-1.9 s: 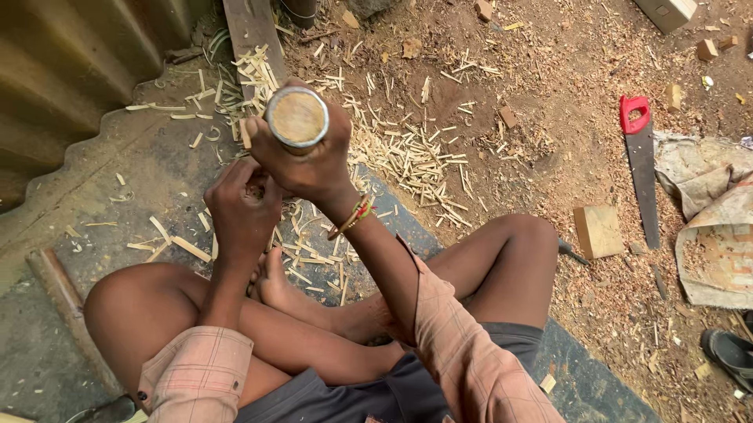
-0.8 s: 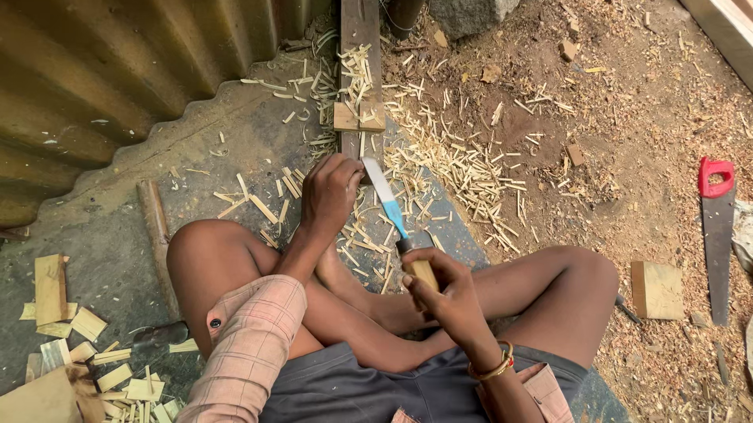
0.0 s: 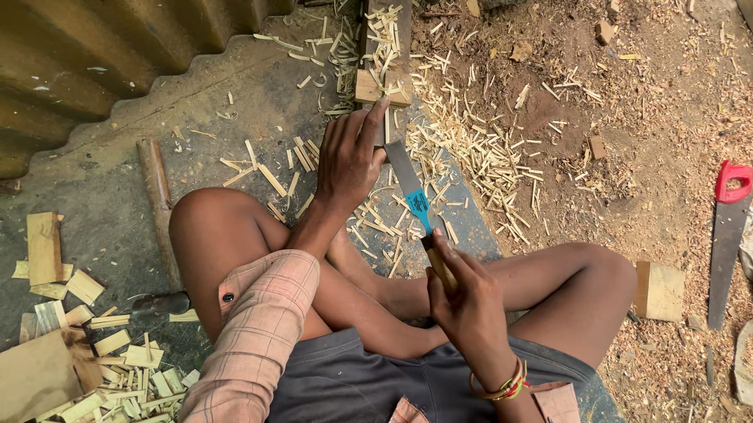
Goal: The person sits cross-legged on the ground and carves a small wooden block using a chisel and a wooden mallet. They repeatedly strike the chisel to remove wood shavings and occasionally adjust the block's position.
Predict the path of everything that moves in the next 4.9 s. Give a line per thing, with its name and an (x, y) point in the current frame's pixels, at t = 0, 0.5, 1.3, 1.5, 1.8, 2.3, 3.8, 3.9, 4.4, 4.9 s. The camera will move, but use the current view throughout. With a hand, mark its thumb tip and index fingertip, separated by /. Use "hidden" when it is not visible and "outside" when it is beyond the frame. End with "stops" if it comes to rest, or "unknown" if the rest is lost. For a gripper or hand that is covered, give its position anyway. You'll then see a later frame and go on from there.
chisel with blue blade and wooden handle: (428, 231) (409, 195) (433, 240) (422, 233) (411, 204) (434, 219) (419, 209) (417, 231) (408, 195) (410, 211)
left hand: (380, 152)/(382, 98) (386, 153)/(362, 89) (386, 156)/(359, 89) (386, 154)/(357, 88) (386, 158)/(359, 96) (384, 157)/(380, 145) (377, 151)/(356, 121) stops
right hand: (432, 273)/(437, 228) (414, 239)/(422, 195) (437, 282)/(444, 237) (428, 271)/(436, 229) (413, 237)/(423, 196) (433, 258)/(449, 220) (420, 248)/(431, 210) (421, 261)/(431, 223) (409, 233)/(421, 193) (416, 260)/(426, 220)

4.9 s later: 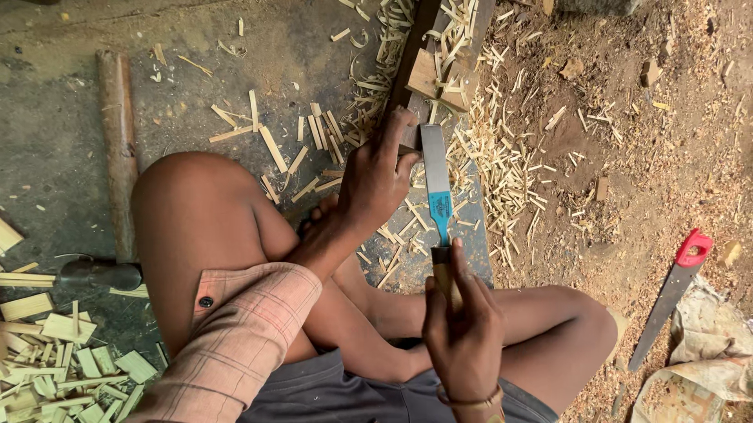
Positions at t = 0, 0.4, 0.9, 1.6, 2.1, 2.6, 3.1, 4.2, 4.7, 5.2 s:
chisel with blue blade and wooden handle: (444, 239) (438, 267) (434, 269) (436, 220) (477, 279) (473, 277) (472, 278) (473, 275) (468, 269) (460, 260)
thin wooden peg: (432, 116) (432, 116) (432, 116) (435, 119) (438, 122) (442, 122) (451, 134) (447, 134) (452, 130) (452, 131)
left hand: (417, 160)/(413, 122) (415, 161)/(408, 119) (419, 161)/(411, 120) (408, 160)/(410, 135) (423, 163)/(433, 150) (427, 161)/(428, 159) (429, 169)/(438, 165) (432, 155)/(428, 156) (429, 148)/(424, 149) (426, 157)/(425, 149)
right hand: (436, 294)/(458, 253) (428, 293)/(453, 251) (426, 293)/(451, 252) (431, 266)/(458, 232) (463, 315)/(494, 284) (461, 314)/(491, 280) (461, 314)/(490, 279) (462, 312)/(491, 278) (456, 310)/(485, 273) (454, 301)/(479, 263)

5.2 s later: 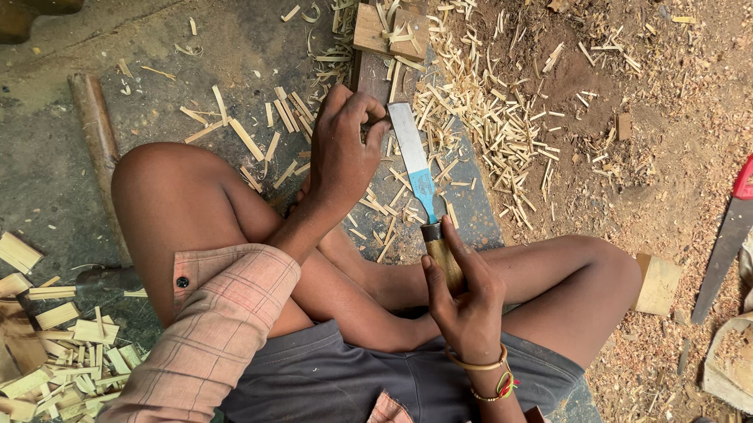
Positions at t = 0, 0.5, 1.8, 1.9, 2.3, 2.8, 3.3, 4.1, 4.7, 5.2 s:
chisel with blue blade and wooden handle: (431, 217) (428, 226) (415, 193) (414, 219) (415, 226) (405, 196) (416, 182) (436, 190) (414, 205) (407, 181)
thin wooden peg: (393, 83) (393, 83) (393, 83) (393, 83) (393, 83) hidden hidden (388, 103) (385, 80) (377, 90)
left hand: (383, 123)/(377, 115) (388, 124)/(373, 108) (384, 127)/(370, 104) (379, 128)/(370, 105) (382, 126)/(369, 104) (381, 125)/(366, 103) (384, 125)/(378, 121) (371, 131)/(364, 130) (369, 117)/(363, 118) (375, 111)/(363, 113)
right hand: (431, 260)/(450, 217) (426, 267)/(444, 226) (411, 235)/(434, 197) (411, 256)/(433, 216) (411, 265)/(432, 227) (398, 227)/(419, 191) (412, 219)/(434, 183) (428, 228)/(454, 193) (411, 238)/(428, 198) (403, 216)/(422, 175)

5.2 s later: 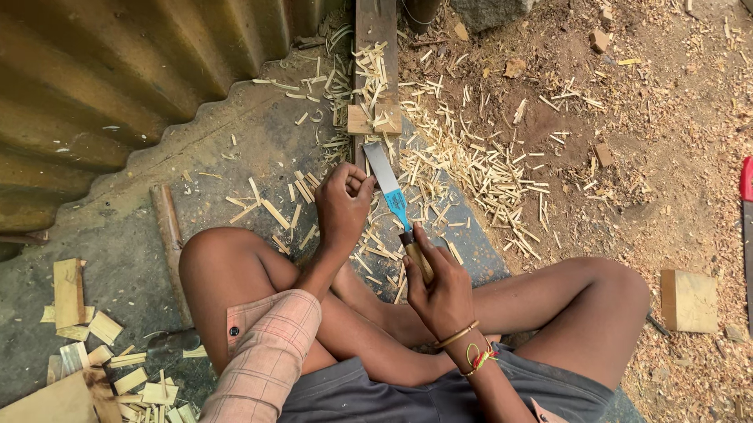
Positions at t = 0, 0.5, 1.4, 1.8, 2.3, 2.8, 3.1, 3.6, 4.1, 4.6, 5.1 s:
chisel with blue blade and wooden handle: (407, 229) (408, 227) (416, 222) (476, 220) (457, 224) (415, 272) (399, 267) (433, 268) (423, 268) (420, 270) (435, 255)
thin wooden peg: (367, 163) (367, 167) (370, 182) (375, 190) (529, 371) (510, 213) hidden hidden hidden hidden hidden
left hand: (372, 179)/(362, 183) (369, 181)/(360, 190) (368, 212)/(354, 215) (366, 220)/(356, 223) (491, 362)/(479, 362) (481, 244)/(481, 231) (511, 212)/(497, 201) (291, 201)/(283, 198) (294, 210)/(280, 201) (310, 207)/(296, 185) (314, 190)/(303, 163)
right hand: (410, 260)/(418, 221) (409, 258)/(419, 219) (422, 252)/(427, 215) (469, 245)/(484, 218) (457, 252)/(469, 223) (428, 304)/(429, 281) (421, 306)/(421, 295) (441, 298)/(447, 265) (433, 297)/(439, 262) (431, 299)/(436, 268) (442, 291)/(454, 255)

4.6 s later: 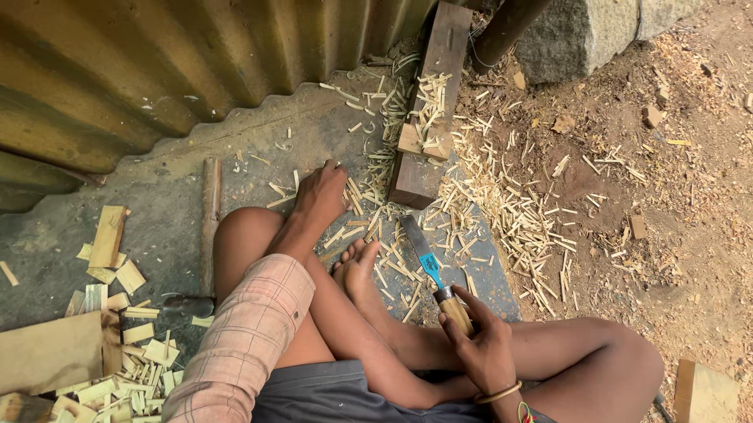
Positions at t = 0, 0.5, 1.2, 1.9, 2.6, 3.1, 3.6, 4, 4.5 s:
chisel with blue blade and wooden handle: (440, 286) (459, 272) (483, 295) (517, 301) (497, 283) (494, 275) (505, 283) (523, 260) (569, 216)
thin wooden peg: hidden (358, 173) (367, 205) (431, 204) (434, 192) (445, 195) (424, 176) (423, 182) (428, 187)
left hand: (348, 204)/(341, 181) (357, 187)/(354, 160) (379, 205)/(387, 193) (444, 214)/(443, 189) (435, 200)/(436, 188) (449, 201)/(453, 191) (432, 178)/(434, 168) (434, 182)/(436, 174) (432, 183)/(441, 174)
right hand: (445, 316)/(456, 287) (459, 309)/(477, 277) (476, 334)/(500, 301) (507, 342)/(530, 308) (505, 324)/(492, 285) (499, 317)/(482, 285) (545, 311)/(504, 283) (501, 297)/(523, 250) (557, 184)/(594, 182)

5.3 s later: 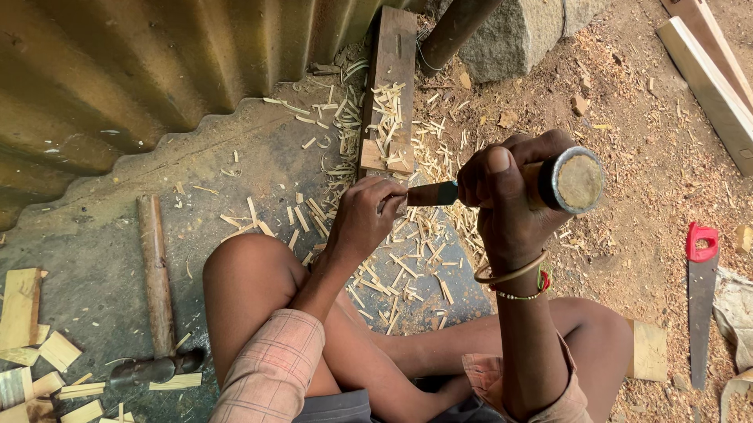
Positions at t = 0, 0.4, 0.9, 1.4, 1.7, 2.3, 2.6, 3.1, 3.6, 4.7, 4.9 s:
chisel with blue blade and wooden handle: (488, 189) (488, 185) (471, 182) (463, 181) (473, 178) (453, 193) (463, 195) (454, 201) (454, 269) (433, 283) (433, 280)
thin wooden peg: (397, 197) (400, 198) (400, 195) (400, 196) (400, 193) hidden hidden hidden (387, 194) (388, 182) (389, 181)
left hand: (399, 200)/(403, 189) (397, 197)/(403, 189) (396, 194)/(401, 187) (394, 196)/(400, 187) (395, 197)/(400, 190) (386, 208)/(393, 205) (378, 212)/(388, 202) (378, 203)/(385, 194) (380, 211)/(379, 203) (384, 197)/(371, 195) (385, 199)/(373, 199)
right hand: (501, 151)/(514, 167) (490, 147)/(507, 163) (461, 144)/(481, 157) (447, 140)/(466, 156) (458, 139)/(481, 147) (446, 153)/(462, 158) (446, 165)/(460, 174) (444, 172)/(454, 183) (445, 332)/(470, 274) (437, 325)/(451, 285) (437, 321)/(448, 280)

